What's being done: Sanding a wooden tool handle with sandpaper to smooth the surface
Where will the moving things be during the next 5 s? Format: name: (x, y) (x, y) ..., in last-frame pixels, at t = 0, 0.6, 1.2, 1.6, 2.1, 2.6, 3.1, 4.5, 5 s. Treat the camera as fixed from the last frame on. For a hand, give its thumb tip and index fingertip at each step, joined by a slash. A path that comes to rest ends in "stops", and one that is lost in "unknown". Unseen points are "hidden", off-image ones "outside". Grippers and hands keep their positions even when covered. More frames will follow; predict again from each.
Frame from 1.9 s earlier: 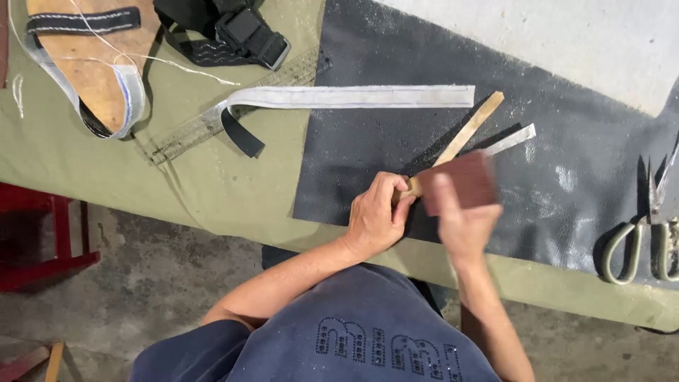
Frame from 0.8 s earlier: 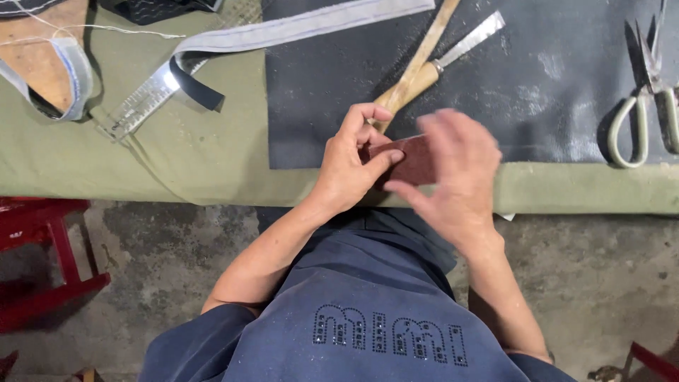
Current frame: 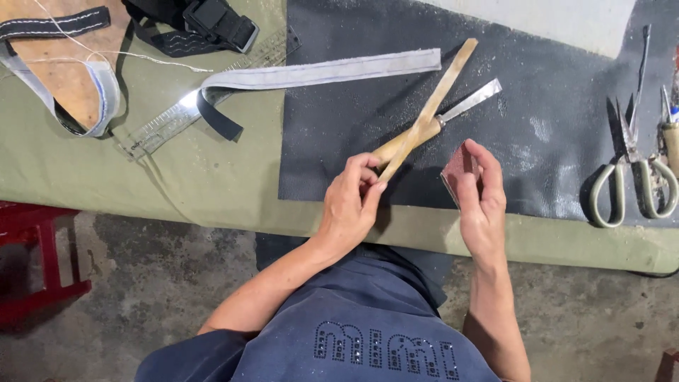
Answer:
reddish-brown sandpaper: (458, 173) (424, 165) (415, 138) (408, 131) (442, 95) (449, 111) (417, 121) (424, 115) (469, 89)
thin tan strip: (428, 112) (432, 92) (441, 92) (440, 89) (428, 109) (437, 88) (444, 95) (451, 95) (440, 96)
wooden-handled chisel: (438, 122) (438, 122) (440, 115) (443, 110) (430, 119) (432, 120) (454, 104) (459, 101) (439, 116)
left hand: (383, 184)/(377, 165) (395, 170)/(380, 140) (390, 162)/(380, 143) (389, 163)/(379, 146) (391, 155)/(381, 145) (391, 157)/(380, 147) stops
right hand: (468, 173)/(471, 141) (408, 155)/(428, 161) (393, 140)/(432, 143) (397, 133)/(424, 106) (443, 91)/(455, 74) (428, 109)/(441, 83) (414, 124)/(423, 104) (420, 121)/(429, 99) (464, 90)/(482, 64)

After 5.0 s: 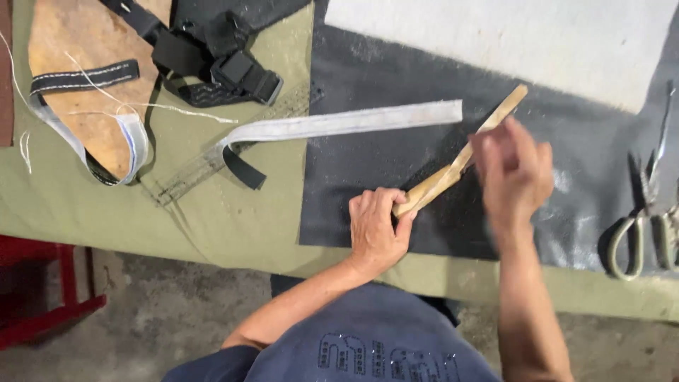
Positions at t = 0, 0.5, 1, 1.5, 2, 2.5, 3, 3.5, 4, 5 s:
reddish-brown sandpaper: (493, 145) (436, 184) (486, 144) (438, 179) (480, 144) (480, 166) (480, 173) (480, 181) (465, 189) (451, 183)
thin tan strip: (465, 155) (467, 157) (465, 159) (468, 152) (458, 166) (452, 177) (427, 199) (440, 187) (437, 190) (429, 199)
wooden-handled chisel: (462, 168) (467, 166) (462, 169) (471, 161) (459, 172) (456, 183) (456, 183) (454, 183) (442, 194) (432, 197)
left hand: (413, 214)/(402, 205) (413, 214)/(404, 205) (415, 215)/(404, 206) (412, 215)/(403, 204) (414, 215)/(405, 204) (408, 222)/(400, 198) (367, 262)/(377, 233) (415, 220)/(410, 201) (420, 223)/(410, 204) (422, 220)/(413, 202)
right hand: (488, 145)/(508, 124) (426, 186)/(444, 165) (475, 144)/(497, 124) (426, 182)/(448, 157) (470, 145)/(492, 127) (478, 157)/(494, 140) (476, 164)/(492, 148) (472, 174)/(496, 154) (450, 188)/(481, 169) (443, 181)/(463, 160)

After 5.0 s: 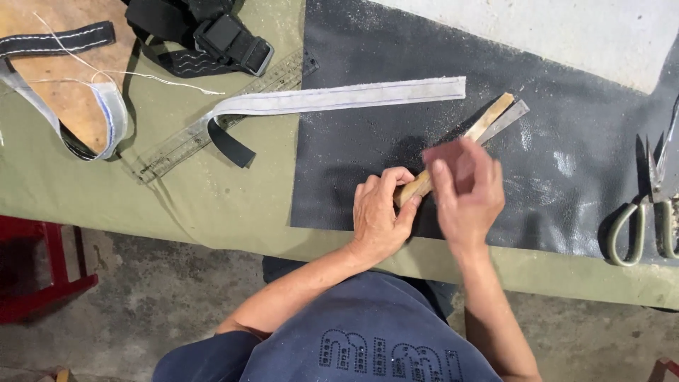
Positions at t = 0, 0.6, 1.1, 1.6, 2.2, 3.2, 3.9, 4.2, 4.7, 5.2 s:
reddish-brown sandpaper: (450, 163) (503, 118) (462, 159) (461, 145) (440, 171) (438, 167) (456, 153) (438, 167) (498, 139) (439, 172)
thin tan strip: (426, 180) (452, 155) (436, 171) (436, 172) (464, 148) (467, 146) (438, 175) (466, 149) (457, 164) (467, 150)
wooden-handled chisel: (430, 178) (461, 154) (438, 168) (439, 168) (472, 144) (476, 145) (443, 174) (475, 148) (469, 157) (475, 152)
right hand: (442, 161)/(464, 139) (485, 110)/(521, 99) (447, 148)/(469, 164) (449, 131)/(476, 155) (427, 163)/(456, 174) (423, 159)/(451, 170) (439, 141)/(464, 152) (419, 157)/(448, 169) (487, 128)/(514, 144) (421, 166)/(452, 171)

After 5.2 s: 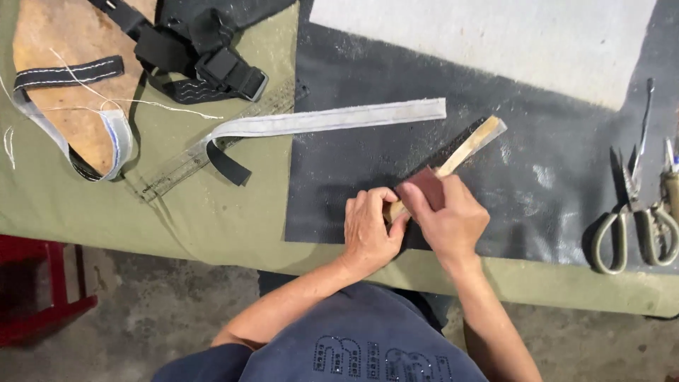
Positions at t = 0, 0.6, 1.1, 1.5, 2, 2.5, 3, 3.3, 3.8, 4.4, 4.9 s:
reddish-brown sandpaper: (422, 190) (482, 161) (423, 199) (430, 191) (469, 148) (474, 177) (479, 185) (453, 195) (447, 180) (434, 185) (436, 175)
thin tan strip: (446, 169) (438, 177) (440, 173) (442, 168) (436, 180) (429, 174) (414, 170) (403, 211) (414, 198) (408, 202) (409, 201)
wooden-handled chisel: (449, 171) (444, 172) (441, 175) (443, 170) (443, 177) (443, 187) (431, 189) (431, 189) (417, 187) (407, 192) (412, 186)
left hand: (406, 219)/(391, 203) (404, 219)/(391, 205) (401, 220)/(390, 207) (402, 218)/(391, 207) (404, 221)/(395, 209) (390, 218)/(392, 194) (397, 220)/(405, 213) (370, 244)/(382, 225) (414, 209)/(408, 184) (403, 215)/(398, 186) (401, 214)/(383, 183)
right hand: (405, 185)/(435, 189) (468, 154)/(495, 168) (413, 194)/(440, 202) (416, 183)/(442, 194) (454, 139)/(485, 153) (466, 163)/(488, 179) (476, 166)/(492, 181) (447, 175)/(462, 184) (445, 164)/(453, 176) (423, 176)/(445, 183) (421, 166)/(452, 176)

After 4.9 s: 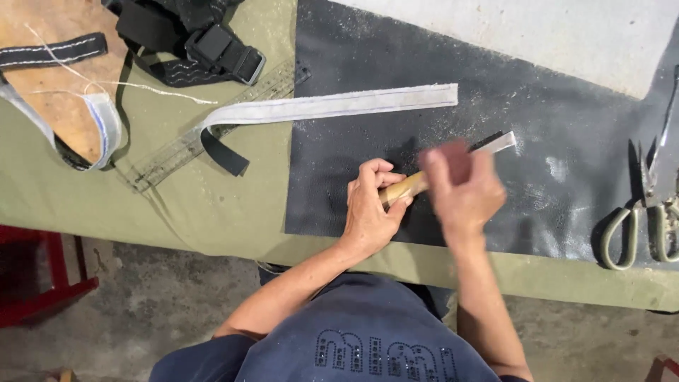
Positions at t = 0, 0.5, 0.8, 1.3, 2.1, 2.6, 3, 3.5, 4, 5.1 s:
reddish-brown sandpaper: (446, 162) (444, 165) (478, 147) (456, 179) (467, 168) (465, 196) (456, 187) (476, 184) (441, 175) (457, 149)
thin tan strip: (416, 190) (417, 195) (426, 191) (422, 194) (426, 188) (430, 184) (427, 186) (425, 189) hidden (427, 186)
wooden-handled chisel: (423, 179) (418, 185) (442, 179) (426, 185) (435, 179) (446, 173) (423, 184) (445, 175) (416, 184) (440, 175)
left hand: (407, 203)/(389, 171) (411, 206)/(395, 175) (413, 202)/(397, 179) (415, 199)/(396, 181) (415, 200)/(399, 186) stops
right hand: (430, 152)/(462, 164) (430, 155)/(456, 167) (468, 132)/(489, 146) (439, 163)/(466, 176) (466, 166)/(505, 148) (459, 189)/(499, 182) (451, 193)/(505, 162) (471, 184)/(489, 184) (436, 174)/(456, 185) (449, 145)/(474, 161)

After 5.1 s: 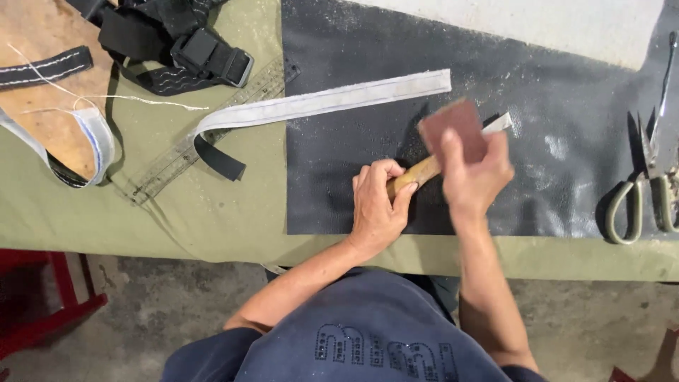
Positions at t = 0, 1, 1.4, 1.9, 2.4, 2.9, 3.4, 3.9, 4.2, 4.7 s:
reddish-brown sandpaper: (453, 135) (438, 163) (436, 161) (447, 133) (470, 125) (444, 163) (445, 144) (477, 126) (453, 129) (468, 134)
thin tan strip: (425, 174) hidden hidden (421, 179) (423, 178) (414, 183) (421, 181) stops
wooden-handled chisel: (438, 162) (409, 178) (411, 176) (433, 167) (445, 161) (420, 175) (430, 169) (447, 159) (438, 162) (444, 161)
right hand: (445, 131)/(471, 145) (432, 162)/(456, 174) (430, 158)/(454, 171) (442, 127)/(463, 143) (465, 121)/(486, 139) (438, 160)/(459, 174) (439, 140)/(463, 151) (471, 123)/(494, 137) (446, 126)/(471, 141) (464, 132)/(485, 146)

